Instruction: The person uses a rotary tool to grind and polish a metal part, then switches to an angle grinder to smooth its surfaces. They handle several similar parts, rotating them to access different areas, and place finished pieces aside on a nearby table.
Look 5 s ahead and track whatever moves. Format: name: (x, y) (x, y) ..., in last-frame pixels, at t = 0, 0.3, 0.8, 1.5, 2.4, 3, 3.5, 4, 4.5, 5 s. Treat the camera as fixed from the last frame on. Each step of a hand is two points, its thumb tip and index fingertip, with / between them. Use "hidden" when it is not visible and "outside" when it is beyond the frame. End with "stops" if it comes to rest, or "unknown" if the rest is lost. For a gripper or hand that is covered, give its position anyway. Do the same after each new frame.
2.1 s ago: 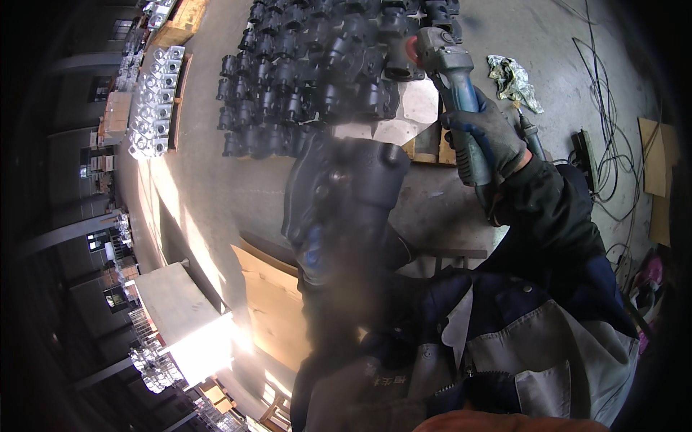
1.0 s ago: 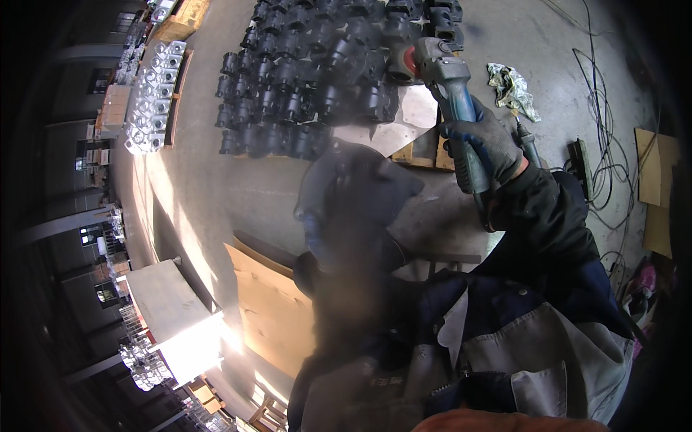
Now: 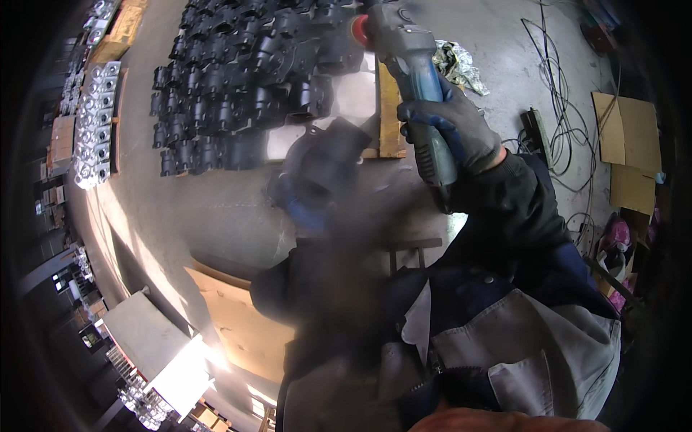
dark flanged metal casting: (324, 164) (360, 128) (361, 139) (352, 132) stops
teal angle grinder with red brush: (419, 92) (422, 22) (425, 2) (473, 29) (510, 101) (492, 94) stops
gray straight rotary grinder: (430, 95) (430, 95) (430, 95) (430, 95) (430, 95) (448, 102) (446, 107) (444, 108) (400, 129) (374, 124)
left hand: (295, 175)/(319, 147) (342, 107)/(372, 107) (345, 118)/(340, 124) (373, 144)/(337, 105) (360, 153)/(353, 112) (365, 159)/(355, 110) (413, 165)/(388, 128) (437, 110)/(446, 107) (402, 130)/(420, 124) (382, 131)/(402, 124)
right hand: (405, 110)/(403, 90) (445, 99)/(439, 78) (452, 100)/(447, 82) (453, 108)/(446, 85) (504, 131)/(514, 123) (461, 142)/(462, 123) (457, 143)/(464, 125) (484, 136)/(472, 114) (447, 151)/(426, 123) (412, 135)/(408, 128)

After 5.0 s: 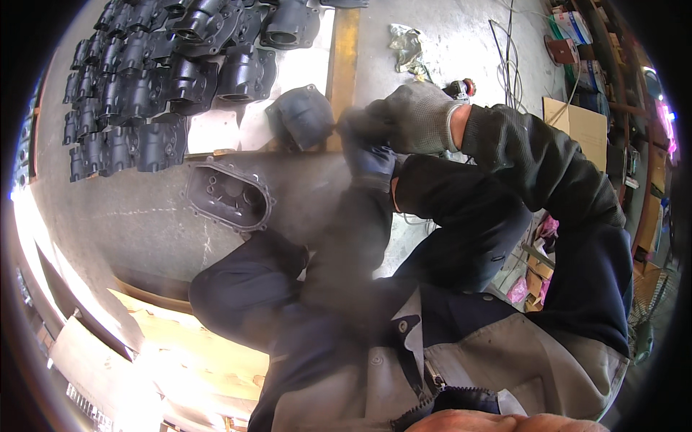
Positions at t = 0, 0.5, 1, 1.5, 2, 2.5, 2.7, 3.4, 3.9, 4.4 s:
dark flanged metal casting: (301, 117) (301, 117) (301, 117) (303, 112) (309, 118) (305, 118) (303, 121) (296, 113) (310, 97) (310, 97)
gray straight rotary grinder: (373, 124) (367, 123) (407, 122) (416, 94) (402, 110) (430, 82) (431, 89) (408, 155) (391, 164) (375, 148)
left hand: (336, 122)/(362, 115) (332, 124)/(359, 110) (359, 120)/(373, 113) (328, 122)/(283, 98) (307, 145)/(288, 94) (303, 146)/(267, 105) (287, 116)/(253, 118) (265, 86)/(263, 85) (382, 143)/(379, 139) (360, 133)/(365, 130)
right hand: (387, 134)/(379, 123) (374, 135)/(371, 130) (428, 146)/(418, 106) (438, 116)/(430, 81) (423, 128)/(421, 99) (449, 89)/(448, 78) (448, 97)/(444, 88) (445, 178)/(433, 159) (431, 186)/(417, 163) (420, 164)/(405, 134)

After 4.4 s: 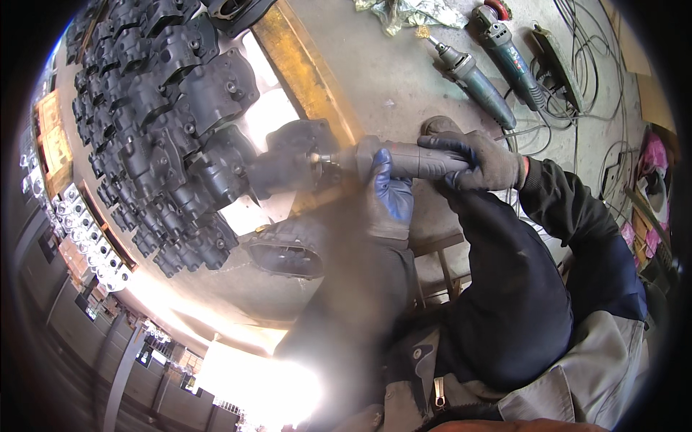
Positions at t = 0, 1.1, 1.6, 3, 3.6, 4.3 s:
gray straight rotary grinder: (405, 161) (404, 166) (406, 162) (424, 174) (439, 140) (437, 163)
left hand: (376, 157)/(383, 145) (384, 165)/(381, 149) (389, 164)/(385, 148) (413, 165)/(405, 152) (288, 158)/(283, 162) (285, 187)/(261, 153)
right hand: (458, 185)/(427, 145) (458, 186)/(427, 148) (462, 182)/(429, 145) (473, 211)/(449, 157) (488, 193)/(456, 148) (486, 205)/(460, 153)

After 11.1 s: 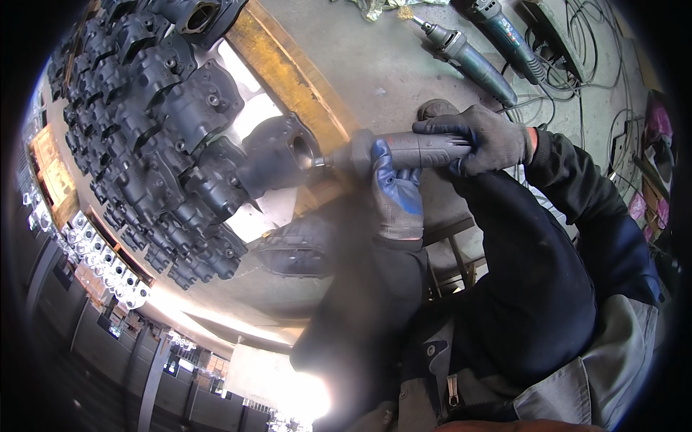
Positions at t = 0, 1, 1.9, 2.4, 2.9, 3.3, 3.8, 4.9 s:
dark flanged metal casting: (277, 154) (283, 153) (279, 180) (288, 181) (285, 177) (281, 180) (293, 207) (297, 402)
gray straight rotary grinder: (404, 151) (429, 106) (396, 70) (396, 74) (399, 73) (399, 73) (404, 79) (404, 79)
left hand: (373, 144)/(384, 130) (349, 166)/(290, 148) (304, 200)/(244, 177) (306, 223)/(255, 203) (299, 222)/(254, 201) (283, 224)/(232, 219) (286, 236)/(245, 223) outside
right hand: (459, 166)/(418, 124) (464, 154)/(448, 99) (433, 104)/(424, 64) (437, 98)/(428, 64) (437, 97)/(428, 64) (439, 96)/(432, 62) (526, 132)/(537, 93) (384, 334)/(362, 335)

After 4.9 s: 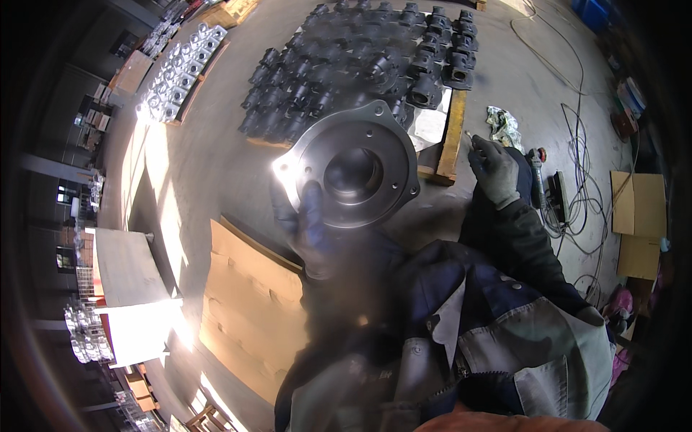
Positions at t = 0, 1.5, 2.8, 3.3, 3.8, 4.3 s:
dark flanged metal casting: (348, 167) (316, 335) hidden hidden hidden hidden
left hand: (303, 190)/(282, 162) (305, 339)/(304, 346) (369, 97)/(342, 75) (400, 93)/(382, 68) (430, 108)/(402, 89) (423, 103)/(417, 104)
right hand: (473, 156)/(475, 139) (485, 141)/(480, 127) (405, 185)/(404, 184) (408, 184)/(412, 185) (413, 175)/(411, 171) (407, 174)/(404, 170)

